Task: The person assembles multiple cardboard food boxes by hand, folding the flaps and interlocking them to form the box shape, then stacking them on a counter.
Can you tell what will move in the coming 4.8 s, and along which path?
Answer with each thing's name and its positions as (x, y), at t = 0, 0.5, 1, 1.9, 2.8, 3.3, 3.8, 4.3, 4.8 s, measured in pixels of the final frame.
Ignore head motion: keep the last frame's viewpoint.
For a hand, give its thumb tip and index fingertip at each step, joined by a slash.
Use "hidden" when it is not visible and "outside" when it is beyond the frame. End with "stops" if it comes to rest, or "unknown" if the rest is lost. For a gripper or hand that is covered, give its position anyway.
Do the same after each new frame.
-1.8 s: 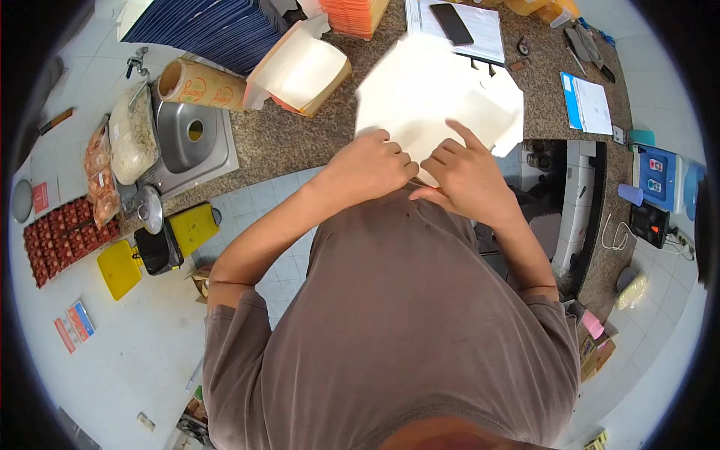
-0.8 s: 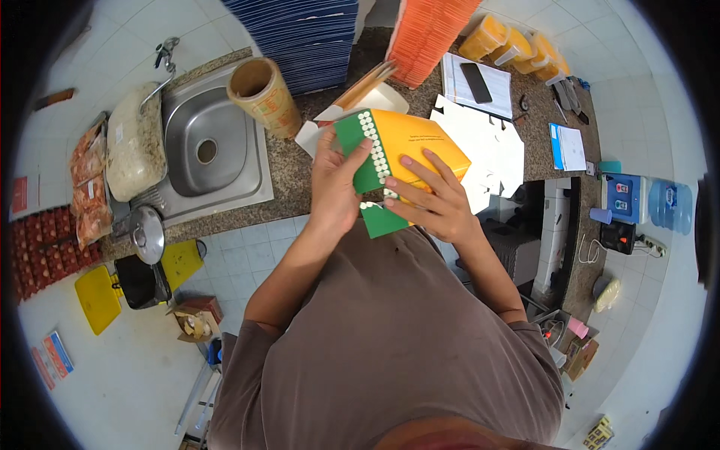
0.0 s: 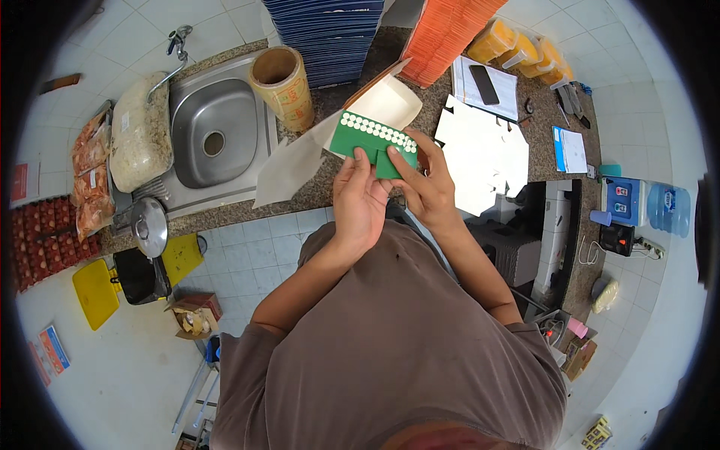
orange, yellow and green cardboard food box: (358, 146) (378, 182) (371, 210) (413, 177) (443, 139) (390, 104) stops
left hand: (357, 153)/(377, 139) (378, 209)/(383, 212) (384, 240)/(389, 227) (413, 204)/(411, 158) (422, 185)/(412, 135) (366, 162)/(366, 149) (366, 159)/(368, 147) (365, 158)/(379, 148) (370, 158)/(374, 149)
right hand: (390, 180)/(388, 149) (415, 164)/(416, 146) (394, 226)/(374, 209) (410, 223)/(410, 180) (417, 170)/(423, 154) (359, 151)/(358, 142) (359, 138)/(361, 134) (356, 137)/(358, 136) (349, 137)/(347, 130)

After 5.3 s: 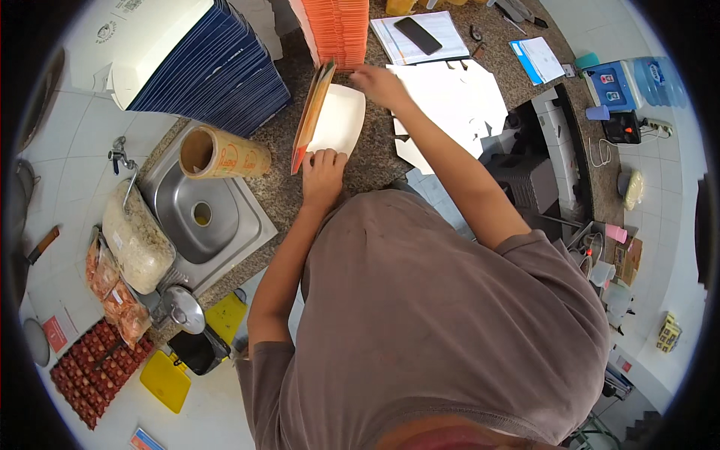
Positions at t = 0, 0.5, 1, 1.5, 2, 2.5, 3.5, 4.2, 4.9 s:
orange, yellow and green cardboard food box: hidden hidden hidden hidden (440, 141) (422, 119) (511, 121) (485, 102) (495, 184)
orange, yellow and green cardboard food box: (450, 107) (455, 111) (464, 109) (468, 109) (476, 104) (465, 89) (474, 90) stops
left hand: (342, 164)/(339, 161) (373, 186)/(374, 170) (395, 138)/(397, 138) (404, 130)/(410, 132) (428, 127)/(430, 127) (406, 155)/(398, 143) (487, 111)/(484, 98) (498, 113)/(497, 98) (499, 189)/(497, 179)
right hand: (353, 76)/(354, 71) (398, 156)/(404, 143) (411, 158)/(413, 144) (425, 142)/(423, 132) (449, 110)/(446, 110) (468, 127)/(463, 122) (539, 126)/(537, 103) (512, 131)/(518, 107) (499, 173)/(492, 172)

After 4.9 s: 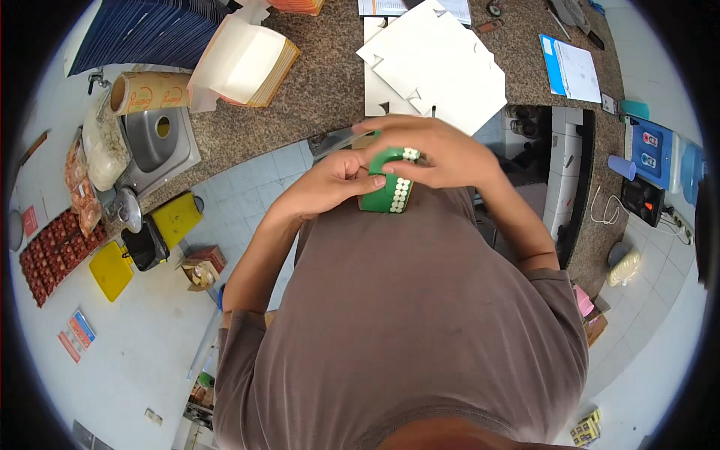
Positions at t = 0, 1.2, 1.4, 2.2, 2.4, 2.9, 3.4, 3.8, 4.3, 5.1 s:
orange, yellow and green cardboard food box: (382, 174) (384, 89) (387, 107) (347, 185) (349, 190) (300, 88) (247, 80) (250, 99) (231, 41) (224, 60)
left hand: (385, 182)/(398, 170) (343, 143)/(364, 127) (362, 146)/(377, 130) (371, 160)/(384, 162) (374, 152)/(389, 147) (299, 69)/(321, 52) (262, 80)/(299, 70) (304, 141)/(318, 138) (243, 109)/(243, 92) (254, 113)/(256, 105)
right hand: (392, 162)/(378, 157) (456, 103)/(454, 72) (420, 125)/(413, 119) (389, 143)/(378, 133) (370, 135)/(353, 121) (357, 125)/(352, 66) (324, 94)/(300, 72) (306, 120)/(324, 101) (258, 99)/(260, 89) (242, 99)/(241, 87)

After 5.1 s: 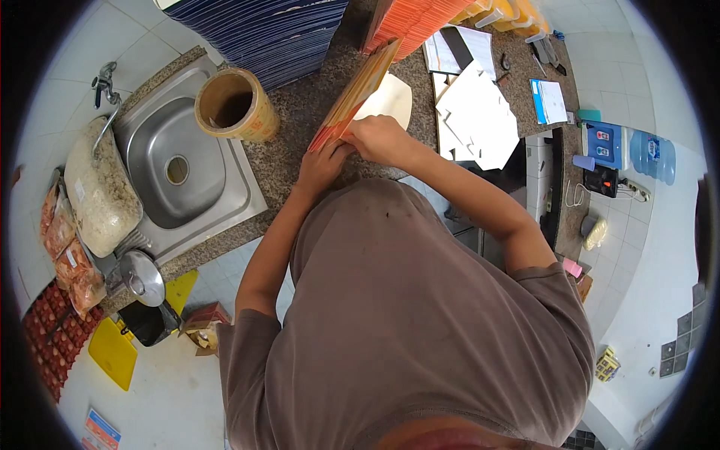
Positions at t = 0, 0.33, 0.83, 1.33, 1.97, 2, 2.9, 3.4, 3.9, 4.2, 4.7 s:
orange, yellow and green cardboard food box: (479, 115) (479, 115) (479, 115) (488, 119) (519, 175) (522, 176) (548, 183) (566, 161) (560, 167) (534, 170) (529, 197)
left hand: (344, 155)/(351, 147) (340, 149)/(347, 141) (337, 144)/(342, 131) (349, 178)/(353, 166) (496, 179)/(482, 177) (500, 185)/(485, 178) (485, 173)/(483, 176) (529, 149)/(531, 137) (528, 158)/(530, 152) (504, 174)/(504, 172) (505, 213)/(504, 193)
right hand: (348, 141)/(345, 127) (345, 139)/(341, 125) (313, 139)/(323, 127) (441, 105)/(446, 102) (472, 211)/(466, 205) (473, 212)/(468, 206) (522, 229)/(529, 217) (553, 166)/(561, 153) (527, 165)/(540, 154) (516, 175)/(520, 166) (513, 189)/(511, 178)

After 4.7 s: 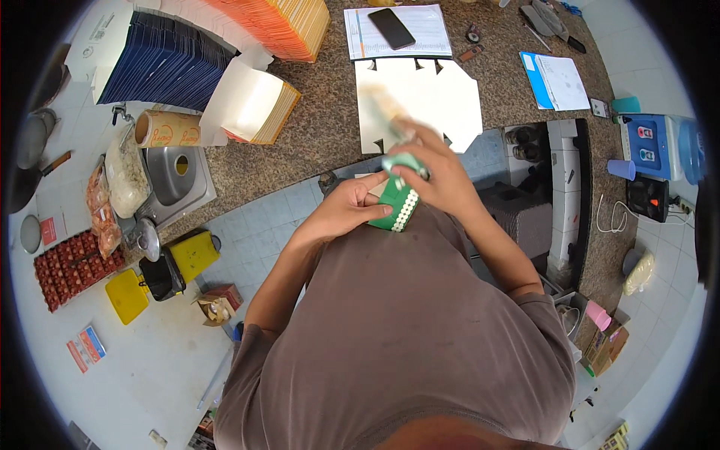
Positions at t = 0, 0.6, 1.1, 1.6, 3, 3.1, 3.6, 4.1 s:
orange, yellow and green cardboard food box: (394, 180) (414, 129) (391, 157) (372, 159) (307, 215) (300, 202) (230, 134) (216, 145)
left hand: (392, 210)/(404, 185) (377, 169)/(352, 114) (387, 179)/(383, 173) (369, 190)/(366, 182) (339, 198)/(353, 198) (325, 180)/(341, 179) (251, 122)/(279, 107) (234, 144)/(265, 135)
right hand: (398, 175)/(393, 159) (468, 136)/(470, 123) (412, 170)/(415, 136) (395, 161)/(396, 158) (336, 188)/(329, 180) (326, 173)/(316, 157) (285, 154)/(295, 103) (274, 167)/(260, 147)

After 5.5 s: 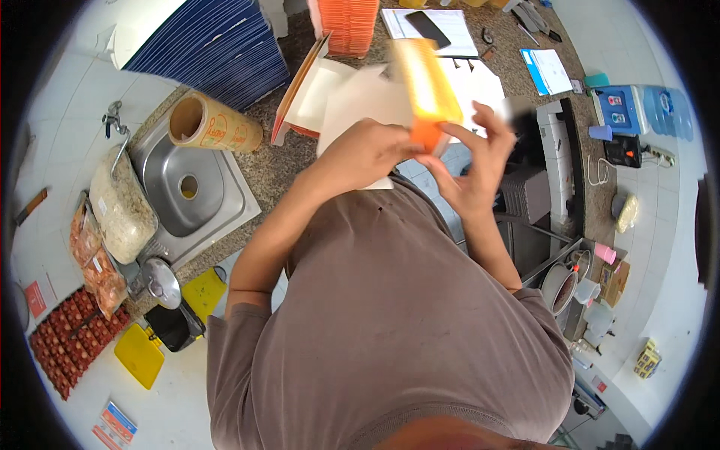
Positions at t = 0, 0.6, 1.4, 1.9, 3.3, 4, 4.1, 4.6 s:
orange, yellow and green cardboard food box: (399, 107) (346, 93) (323, 83) (319, 85) (323, 90) stops
left hand: (413, 148)/(417, 149) (322, 150)/(325, 134) (320, 147)/(325, 136) (324, 142)/(331, 133) (337, 160)/(336, 145) (404, 156)/(405, 142) (410, 157)/(409, 144) (417, 180)/(415, 165)
right hand: (416, 160)/(437, 128) (341, 147)/(339, 139) (311, 130)/(306, 124) (301, 127)/(303, 123) (413, 103)/(431, 87) (416, 103)/(418, 93) (416, 103)/(417, 95) (411, 101)/(407, 92)

